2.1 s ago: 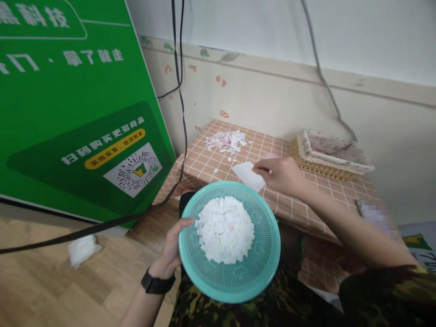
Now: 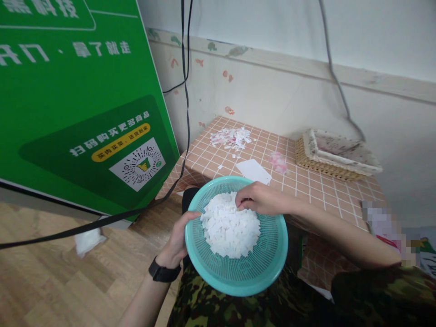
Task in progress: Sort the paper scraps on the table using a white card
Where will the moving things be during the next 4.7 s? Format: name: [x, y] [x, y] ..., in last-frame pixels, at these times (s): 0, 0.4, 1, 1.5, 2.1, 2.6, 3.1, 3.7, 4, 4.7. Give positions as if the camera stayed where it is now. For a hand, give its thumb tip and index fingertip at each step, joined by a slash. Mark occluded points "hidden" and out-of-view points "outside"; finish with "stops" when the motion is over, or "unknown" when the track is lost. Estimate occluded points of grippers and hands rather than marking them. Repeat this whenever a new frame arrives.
right hand: [239, 207]/[241, 211] [251, 184]/[253, 186] [282, 151]/[280, 154] [284, 152]/[281, 152] [237, 209]/[241, 210] [236, 206]/[240, 210] [239, 204]/[236, 208] [276, 156]/[273, 159] [284, 156]/[283, 156] [234, 229]/[230, 224]

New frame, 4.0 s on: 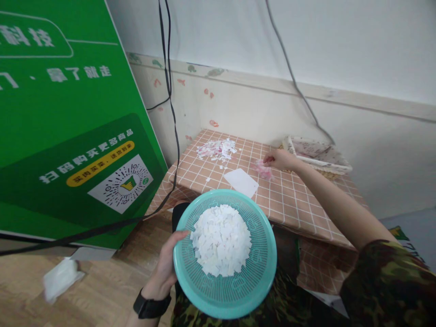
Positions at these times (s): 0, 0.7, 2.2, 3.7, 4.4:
teal plastic colander with white paper scraps: [225, 253] [227, 247] [227, 243] [227, 251] [224, 254]
right hand: [268, 164]/[266, 164] [224, 244]/[220, 240] [235, 230]/[238, 228] [233, 220]/[236, 224] [261, 160]/[267, 163]

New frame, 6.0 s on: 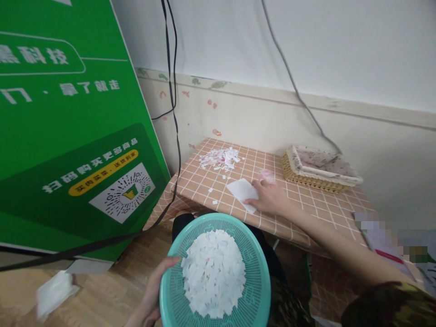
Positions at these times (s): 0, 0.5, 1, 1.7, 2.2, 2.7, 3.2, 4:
teal plastic colander with white paper scraps: [215, 278] [207, 270] [203, 254] [203, 253] [203, 252] [203, 252] [202, 246] [203, 242]
white card: [243, 193] [243, 193] [242, 178] [238, 176] [236, 179] [232, 175] [219, 187] [214, 199]
left hand: [180, 260]/[183, 262] [177, 255]/[178, 258] [178, 244]/[180, 244] [179, 245]/[182, 244] [178, 245]/[182, 244] [179, 245]/[183, 243] [176, 241]/[180, 239] [176, 239]/[181, 236]
right hand: [247, 200]/[254, 185] [247, 194]/[255, 187] [252, 179]/[250, 176] [246, 178]/[246, 174] [243, 180]/[243, 175] [239, 178]/[237, 171] [230, 191]/[226, 188] [225, 207]/[223, 201]

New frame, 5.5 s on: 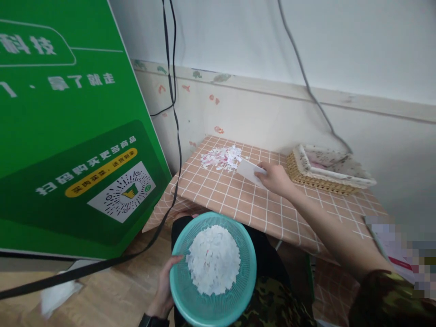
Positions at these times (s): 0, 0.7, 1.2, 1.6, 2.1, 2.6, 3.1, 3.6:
teal plastic colander with white paper scraps: [213, 269] [211, 256] stops
white card: [251, 172] [243, 165] [239, 159] [239, 159] [239, 159] [240, 161] [237, 159] [236, 161]
left hand: [184, 258]/[186, 259] [183, 251]/[185, 252] stops
right hand: [259, 172]/[257, 170] [252, 165]/[248, 163] [247, 157]/[242, 155] [247, 156]/[242, 156] [247, 155]/[242, 156] [247, 157]/[243, 158] [244, 157]/[239, 157] [242, 158]/[237, 158]

